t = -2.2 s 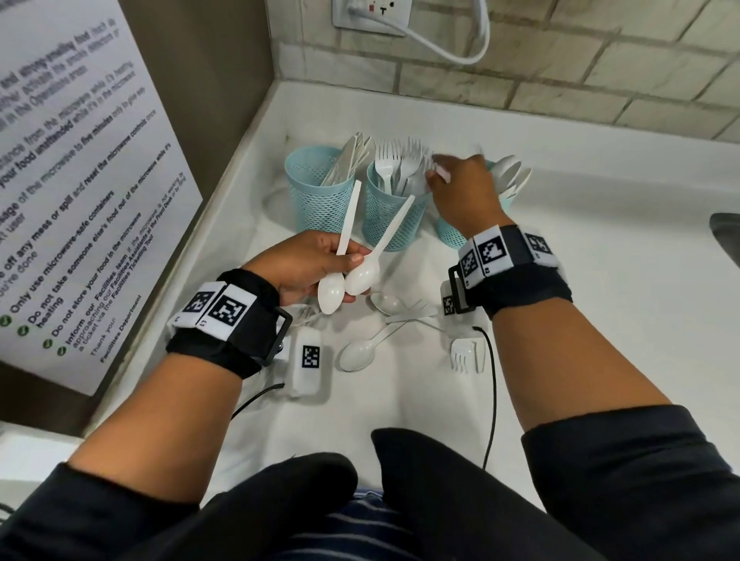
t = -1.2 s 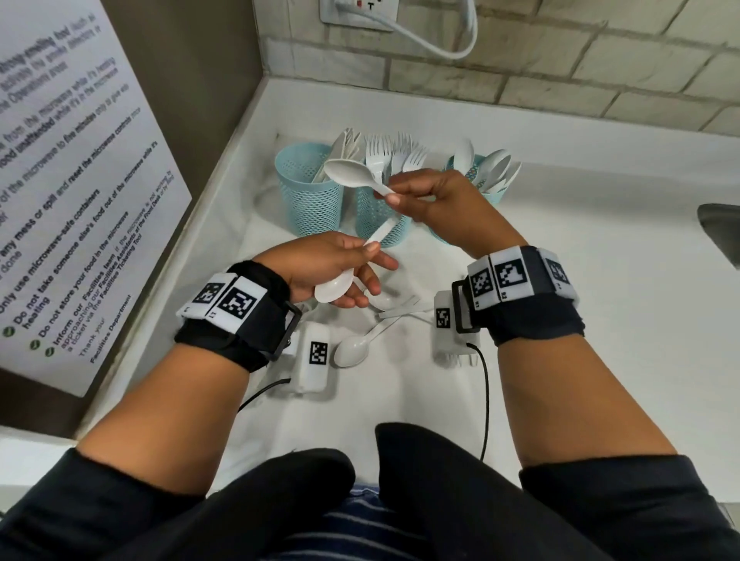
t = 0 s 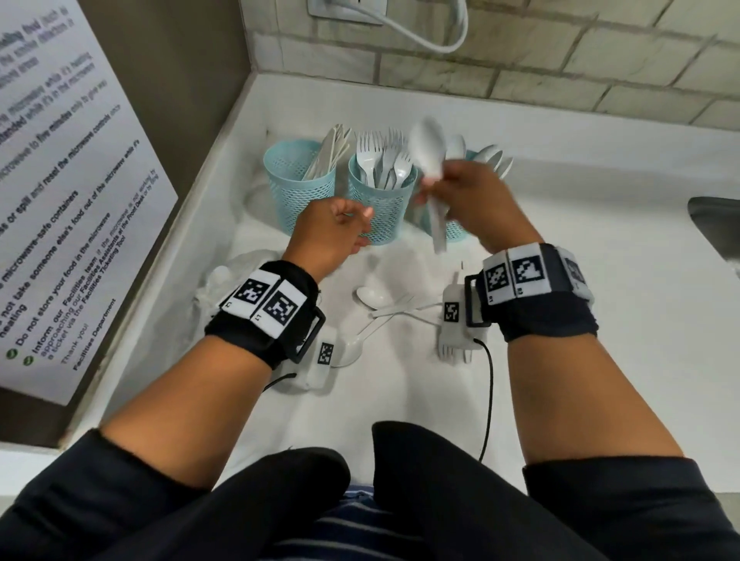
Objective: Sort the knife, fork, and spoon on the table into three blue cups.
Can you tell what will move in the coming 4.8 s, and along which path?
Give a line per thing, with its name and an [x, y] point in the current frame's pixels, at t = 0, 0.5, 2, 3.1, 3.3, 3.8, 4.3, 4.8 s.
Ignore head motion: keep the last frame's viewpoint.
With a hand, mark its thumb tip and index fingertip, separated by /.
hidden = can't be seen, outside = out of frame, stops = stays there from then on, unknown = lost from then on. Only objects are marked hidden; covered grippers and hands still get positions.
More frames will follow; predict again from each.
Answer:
white plastic spoon: [434, 179] [486, 143] hidden hidden hidden hidden hidden hidden
white plastic spoon: [435, 185] [486, 145] hidden hidden hidden hidden hidden hidden
white plastic spoon: [365, 333] [365, 333] hidden [362, 282] [365, 275] [374, 278] [371, 266] [385, 293]
white plastic spoon: [400, 310] [400, 310] [401, 307] [394, 288] [394, 279] [396, 274] [396, 254] [401, 271]
white plastic fork: [449, 345] [449, 345] [447, 321] [438, 280] [444, 276] [452, 266] [454, 268] [438, 273]
white plastic fork: [407, 307] [407, 307] [401, 289] [393, 261] [396, 255] [402, 251] [392, 241] [408, 247]
white plastic knife: [467, 347] [467, 347] [432, 275] hidden hidden [436, 245] [436, 248] [434, 254]
left hand: [370, 207]/[370, 211] [377, 252]/[377, 253] [366, 305]/[360, 287] [367, 276]/[369, 274] [365, 254]/[370, 267] [376, 268]/[376, 260] [368, 253]/[379, 251] [395, 274]/[411, 270]
right hand: [422, 178]/[421, 193] [477, 145]/[487, 150] [438, 301]/[451, 300] [421, 286]/[425, 289] [423, 270]/[421, 275] [436, 245]/[433, 246] [436, 257]/[429, 244] [428, 250]/[420, 247]

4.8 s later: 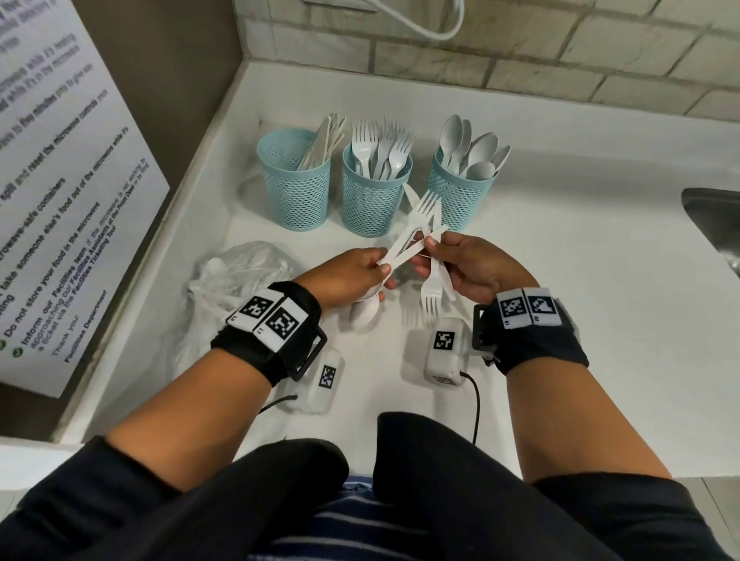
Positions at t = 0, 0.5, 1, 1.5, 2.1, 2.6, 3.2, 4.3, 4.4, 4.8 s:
white plastic spoon: [382, 283] [385, 284] [384, 289] [379, 276] [372, 258] [365, 267] [361, 282] [342, 267] [337, 262] [336, 258]
white plastic spoon: [397, 261] [397, 254] [401, 249] [392, 236] [372, 253] [365, 263] [356, 276] [335, 272] [330, 266] [325, 265]
white plastic fork: [435, 259] [422, 264] [409, 264] [403, 258] [436, 258] [435, 264] [417, 230] [408, 186] [433, 137] [402, 146]
white plastic fork: [404, 237] [395, 225] [400, 215] [398, 204] [385, 194] [387, 215] [388, 233] [397, 195] [425, 139] [399, 146]
white plastic knife: [430, 241] [419, 254] [409, 260] [387, 240] [380, 243] [372, 259] [368, 270] [349, 255] [349, 242] [348, 240]
left hand: [391, 264]/[407, 261] [398, 264]/[411, 267] [404, 258]/[416, 256] [401, 251]/[408, 244] [386, 237]/[394, 243] [381, 250]/[382, 264] [373, 272]/[383, 281] [358, 262]/[367, 260] [354, 257]/[363, 257] [348, 254]/[361, 251]
right hand: [424, 241]/[416, 238] [411, 244]/[400, 243] [401, 251]/[395, 241] [403, 240]/[414, 250] [429, 260]/[412, 249] [439, 253]/[437, 243] [430, 198]/[424, 184] [428, 144]/[425, 144] [457, 101]/[456, 100] [412, 108]/[410, 123]

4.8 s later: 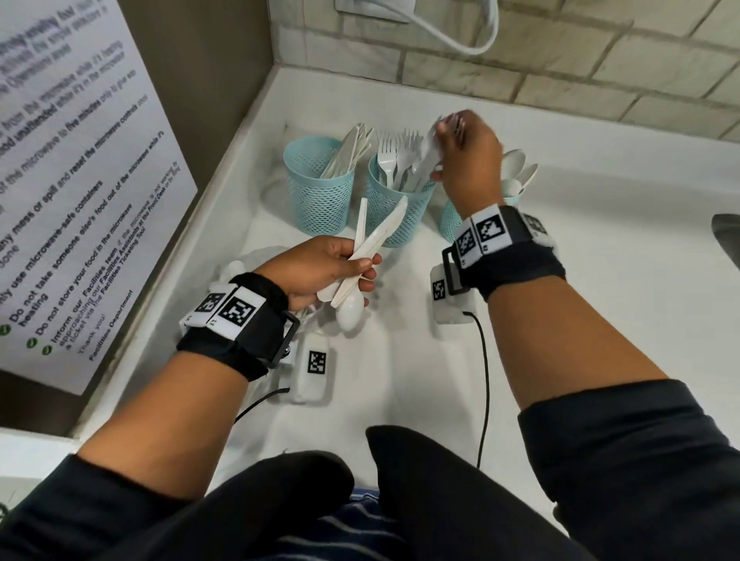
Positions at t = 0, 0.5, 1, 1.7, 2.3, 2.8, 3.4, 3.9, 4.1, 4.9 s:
white plastic spoon: [356, 268] [351, 254] [360, 255] [320, 243] [331, 246] [344, 249] [373, 226] [382, 244] [376, 249] [558, 142]
white plastic spoon: [345, 275] hidden hidden [306, 219] [321, 223] [340, 250] [371, 223] [386, 241] [383, 248] [560, 139]
white plastic fork: [425, 160] [419, 173] hidden hidden hidden hidden hidden hidden hidden hidden
white plastic knife: [369, 251] [367, 239] [384, 226] [371, 98] [347, 154] [347, 154] hidden hidden hidden hidden
white plastic knife: [362, 251] [357, 238] [365, 230] [368, 102] [343, 155] [343, 155] hidden hidden hidden hidden
left hand: [368, 266]/[381, 263] [367, 252]/[380, 244] [376, 244]/[390, 245] [318, 227]/[342, 223] [334, 229]/[356, 234] [365, 231]/[380, 241] [345, 197]/[359, 190] [354, 216]/[358, 190] [352, 231]/[363, 188] [336, 234]/[334, 224]
right hand: [442, 122]/[439, 137] [418, 139]/[437, 123] [394, 198]/[398, 193] [401, 72]/[409, 42] [347, 99]/[334, 92] [342, 189]/[384, 221] [382, 216]/[388, 238] [380, 227]/[371, 250] [376, 238]/[358, 255] [558, 136]/[553, 138]

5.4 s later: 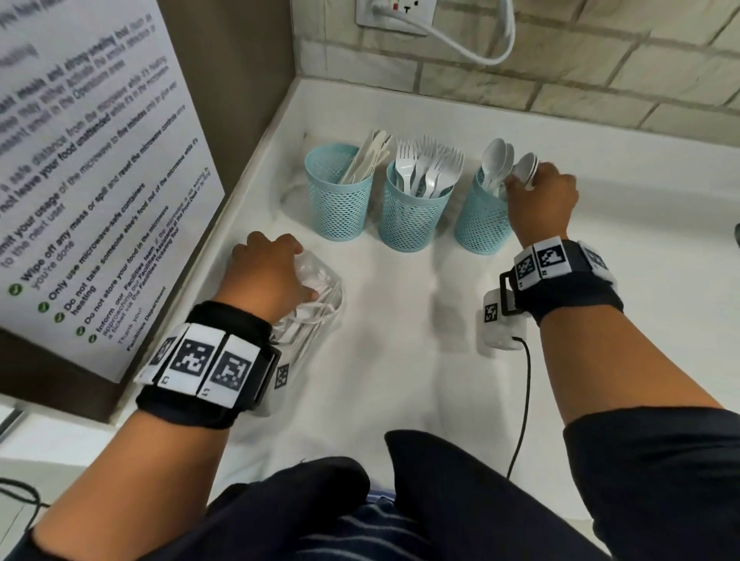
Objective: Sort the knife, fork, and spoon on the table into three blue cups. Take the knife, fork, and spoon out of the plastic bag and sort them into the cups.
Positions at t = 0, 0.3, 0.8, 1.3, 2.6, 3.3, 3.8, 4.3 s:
clear plastic bag of cutlery: [298, 315] [295, 316] [297, 315] [335, 321] [403, 296] [405, 296] [414, 290] [430, 270]
left hand: [317, 293]/[293, 249] [317, 313]/[275, 263] [304, 324]/[270, 277] [338, 270]/[341, 250] [411, 249]/[416, 216] [416, 234]/[412, 203] [414, 212]/[408, 182] [399, 147]/[414, 127]
right hand: [517, 174]/[529, 172] [502, 175]/[516, 150] [513, 149]/[521, 119] [487, 169]/[480, 148] [427, 208]/[418, 175] [426, 245]/[429, 237] [440, 218]/[444, 217] [503, 147]/[496, 159]

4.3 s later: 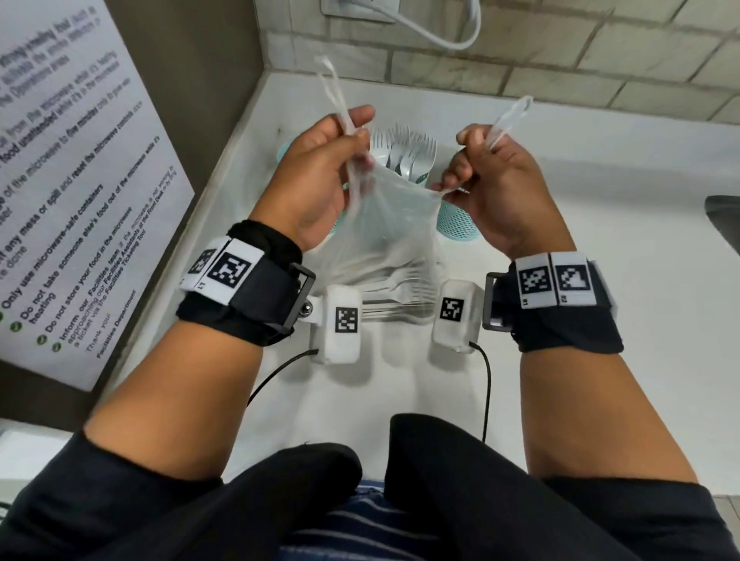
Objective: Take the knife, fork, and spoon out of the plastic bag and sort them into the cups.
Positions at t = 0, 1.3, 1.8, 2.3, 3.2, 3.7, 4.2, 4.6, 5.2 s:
clear plastic bag of cutlery: [382, 252] [374, 266] [370, 269] [373, 267] [373, 273] [374, 274] [373, 275] [378, 261] [376, 268]
left hand: [363, 136]/[376, 115] [340, 204]/[349, 198] [358, 235]/[346, 236] [309, 218]/[313, 219] [338, 235]/[330, 250] [311, 242]/[313, 224] [332, 239]/[322, 238] [311, 230]/[318, 223] [301, 264]/[318, 259]
right hand: [467, 131]/[460, 144] [400, 184]/[389, 205] [435, 204]/[424, 208] [427, 239]/[423, 234] [418, 226]/[426, 232] [430, 240]/[439, 229] [430, 231]/[438, 241] [442, 237]/[451, 236] [438, 235]/[442, 239]

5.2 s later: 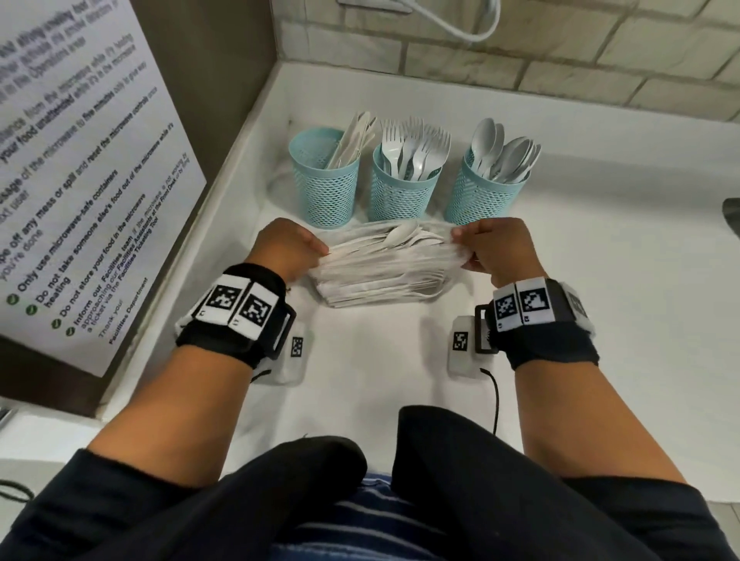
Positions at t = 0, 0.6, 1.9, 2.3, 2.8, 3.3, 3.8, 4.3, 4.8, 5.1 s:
clear plastic bag of cutlery: [386, 263] [385, 259] [400, 268] [401, 273] [401, 275] stops
bunch of white plastic knives and spoon: hidden hidden hidden [389, 244] [387, 241] [389, 247] [382, 235] [377, 207] [370, 233] [359, 237]
white plastic fork: hidden hidden hidden hidden hidden hidden [400, 244] [410, 205] [414, 232] [440, 183]
left hand: [311, 256]/[328, 251] [312, 251]/[329, 230] [394, 257]/[376, 262] [385, 257]/[371, 258] [385, 258]/[374, 255] [392, 263]/[381, 262] [389, 244]/[385, 250] [402, 203]/[415, 214] [396, 227]/[420, 228] [382, 218]/[405, 224]
right hand: [449, 231]/[454, 235] [445, 227]/[444, 222] [455, 220]/[438, 226] [448, 229]/[436, 225] [446, 228]/[436, 224] [444, 229]/[433, 226] [442, 226]/[433, 230] [423, 162]/[416, 161] [432, 197]/[423, 185] [476, 150]/[467, 134]

